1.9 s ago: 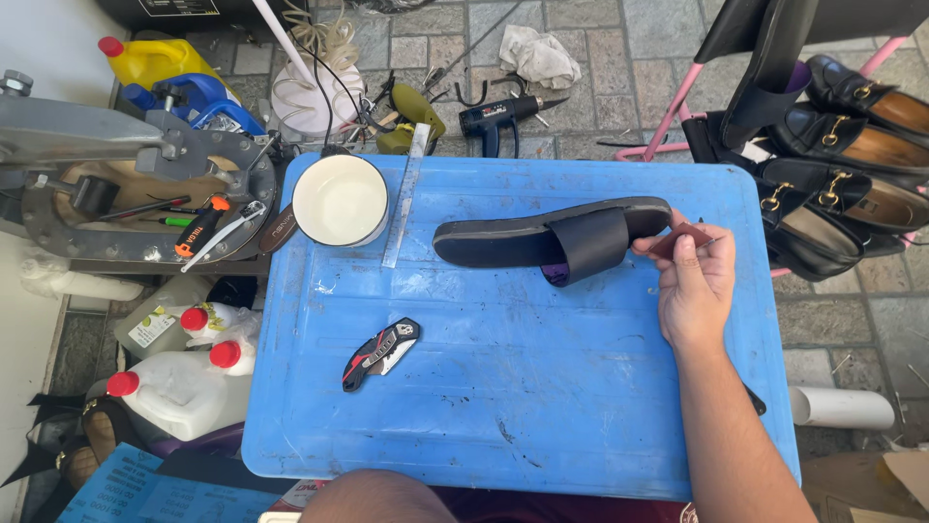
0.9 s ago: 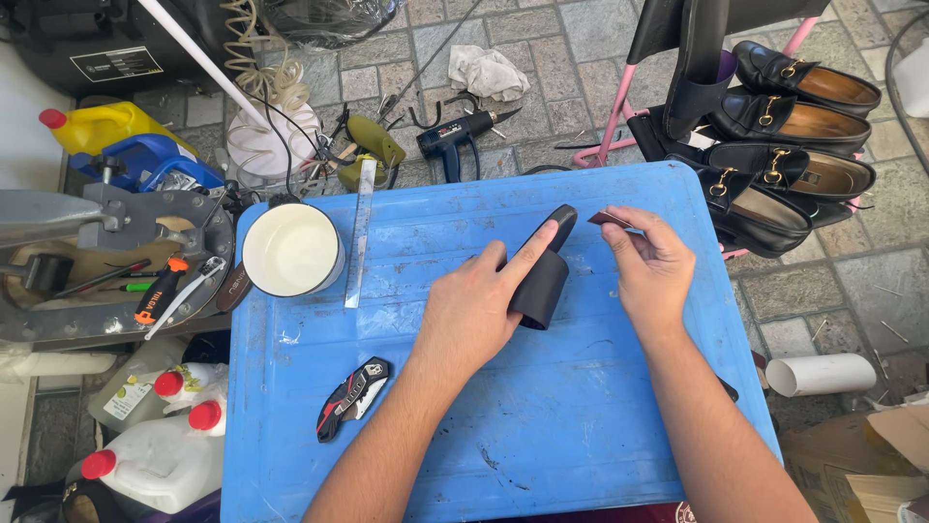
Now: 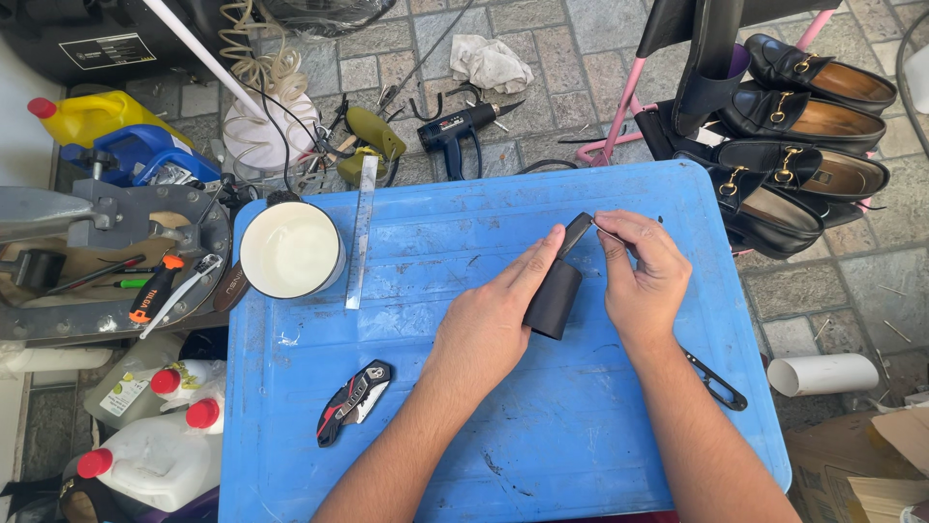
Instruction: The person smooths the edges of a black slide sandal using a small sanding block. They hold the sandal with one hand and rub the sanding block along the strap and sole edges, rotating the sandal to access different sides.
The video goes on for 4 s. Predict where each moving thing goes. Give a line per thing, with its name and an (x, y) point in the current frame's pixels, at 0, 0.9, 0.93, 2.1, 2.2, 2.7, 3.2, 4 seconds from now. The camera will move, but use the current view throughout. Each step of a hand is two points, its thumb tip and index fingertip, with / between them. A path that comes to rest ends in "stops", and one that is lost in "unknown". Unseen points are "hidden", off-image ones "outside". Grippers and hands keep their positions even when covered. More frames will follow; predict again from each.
small reddish-brown sanding block: (611, 232) (609, 230) (610, 232) (607, 233) (598, 237) (610, 234) (629, 229) (632, 231)
right hand: (603, 229)/(601, 220) (601, 232)/(600, 224) (602, 232)/(602, 222) (601, 231)/(594, 227) (596, 238)/(590, 235) (607, 235)/(604, 228) (627, 232)/(630, 226) (614, 228)/(632, 202)

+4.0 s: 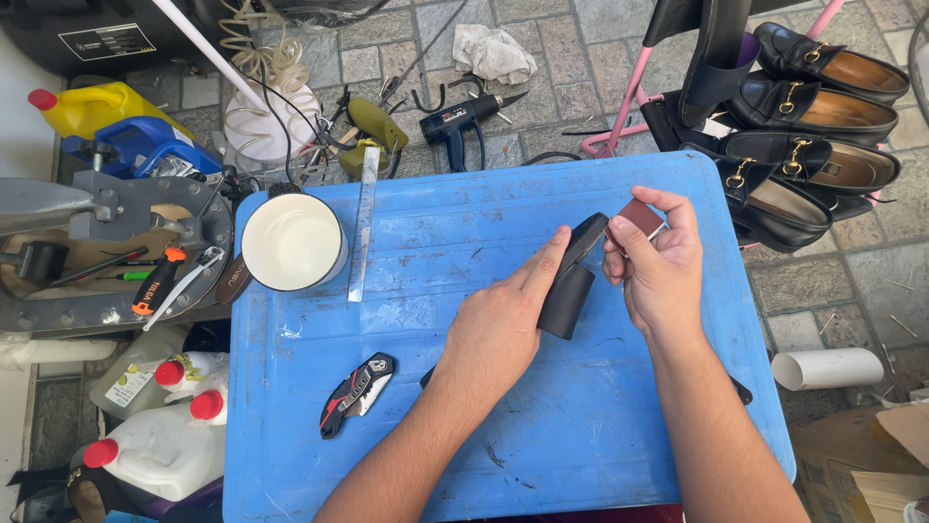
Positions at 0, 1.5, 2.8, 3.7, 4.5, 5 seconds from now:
small reddish-brown sanding block: (637, 222) (639, 229) (630, 242) (627, 244) (642, 228) (622, 243)
right hand: (619, 219)/(638, 193) (602, 233)/(641, 207) (597, 247)/(634, 217) (597, 242)/(636, 213) (610, 231)/(641, 203) (597, 243)/(625, 211)

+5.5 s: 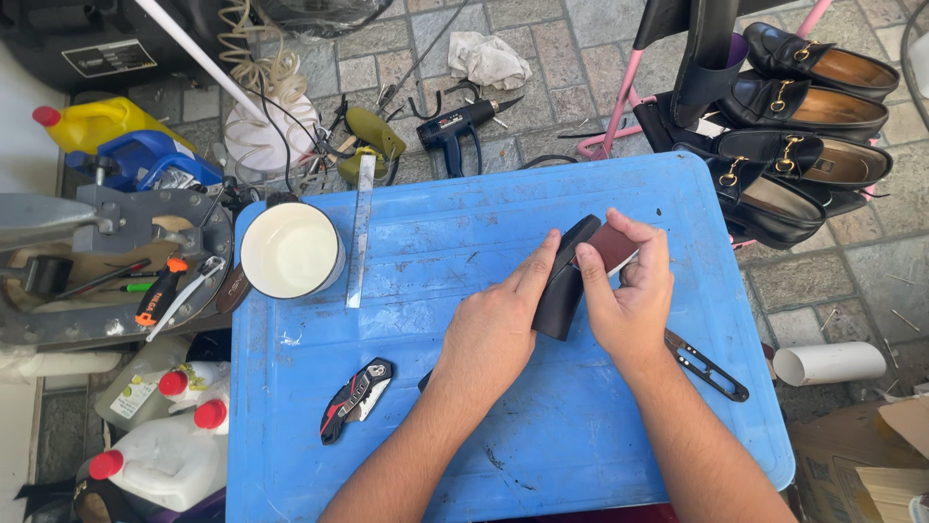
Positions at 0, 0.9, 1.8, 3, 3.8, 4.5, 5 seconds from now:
black slide sandal: (539, 293) (537, 295) (539, 295) (537, 292) (533, 289) (508, 279) (504, 279)
small reddish-brown sanding block: (610, 248) (615, 255) (615, 255) (610, 258) (659, 226) (626, 228) (588, 231)
left hand: (523, 318)/(548, 229) (523, 314)/(550, 228) (525, 308)/(550, 229) (564, 308)/(553, 235) (574, 320)/(546, 228) (542, 298)/(536, 200) (540, 302)/(531, 206)
right hand: (583, 250)/(612, 221) (586, 257)/(620, 221) (586, 256)/(620, 223) (581, 258)/(614, 224) (641, 223)/(668, 196) (613, 233)/(611, 219) (581, 231)/(583, 221)

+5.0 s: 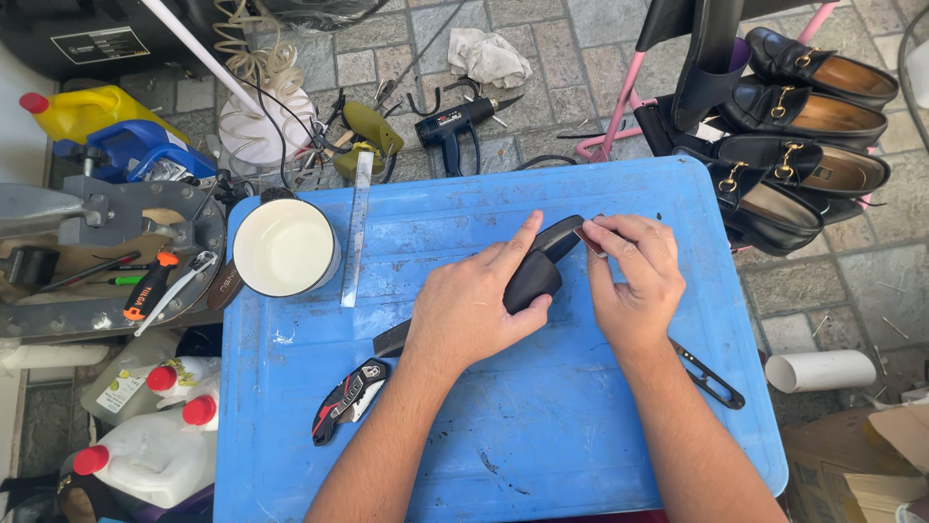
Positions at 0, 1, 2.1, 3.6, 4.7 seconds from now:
small reddish-brown sanding block: (594, 235) (587, 239) (602, 236) (596, 236) (645, 232)
right hand: (586, 235)/(589, 225) (572, 246)/(571, 230) (582, 242)/(581, 226) (579, 241)/(576, 229) (662, 218)/(666, 211)

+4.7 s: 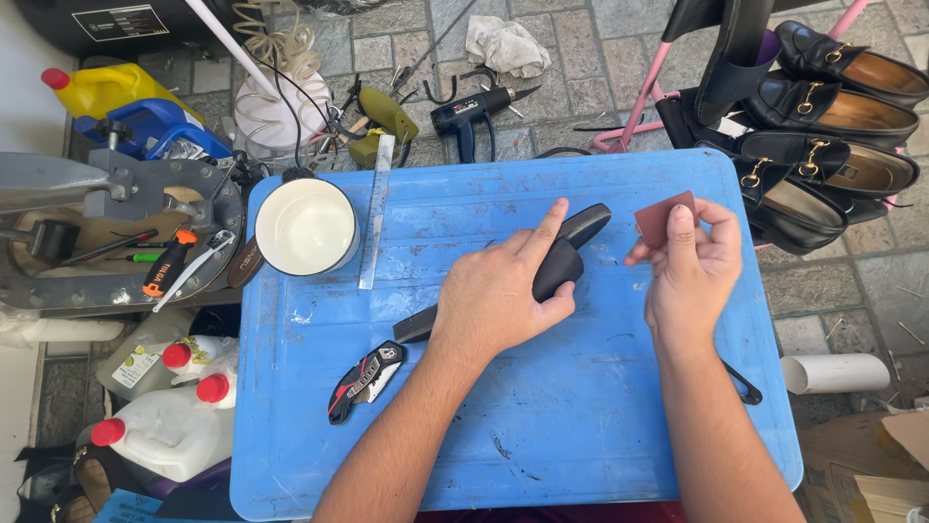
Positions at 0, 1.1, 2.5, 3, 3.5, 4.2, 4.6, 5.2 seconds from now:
small reddish-brown sanding block: (665, 219) (618, 221) (625, 219) (620, 229) (632, 231) (635, 230) (608, 244) (605, 246)
right hand: (682, 205)/(687, 199) (621, 202)/(630, 203) (614, 212)/(630, 213) (607, 223)/(619, 222) (608, 220)/(621, 218) (613, 217)/(623, 217) (600, 224)/(607, 222) (594, 227)/(606, 224)

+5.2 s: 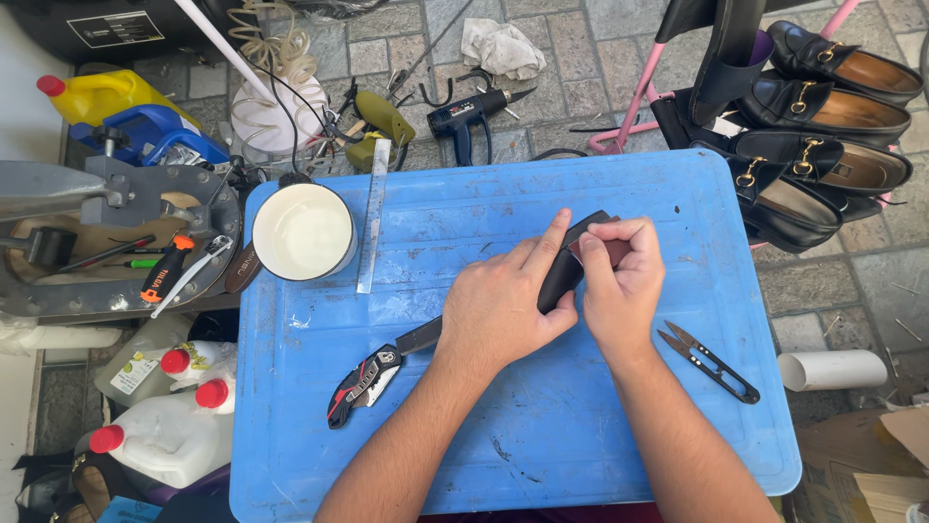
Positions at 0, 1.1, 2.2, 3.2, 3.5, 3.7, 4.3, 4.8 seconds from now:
small reddish-brown sanding block: (604, 250) (625, 239) (607, 238) (621, 230) (626, 231) (672, 208) (652, 221) (642, 238)
left hand: (568, 305)/(563, 207) (570, 303)/(562, 206) (568, 300)/(558, 202) (565, 300)/(556, 203) (565, 300)/(557, 202) (565, 298)/(577, 204) (564, 255)/(581, 231) (568, 272)/(571, 216)
right hand: (593, 231)/(604, 229) (606, 225)/(618, 227) (595, 230)/(607, 228) (599, 221)/(610, 222) (605, 219)/(621, 217) (640, 229)/(676, 197) (634, 222)/(635, 216) (628, 241)/(627, 230)

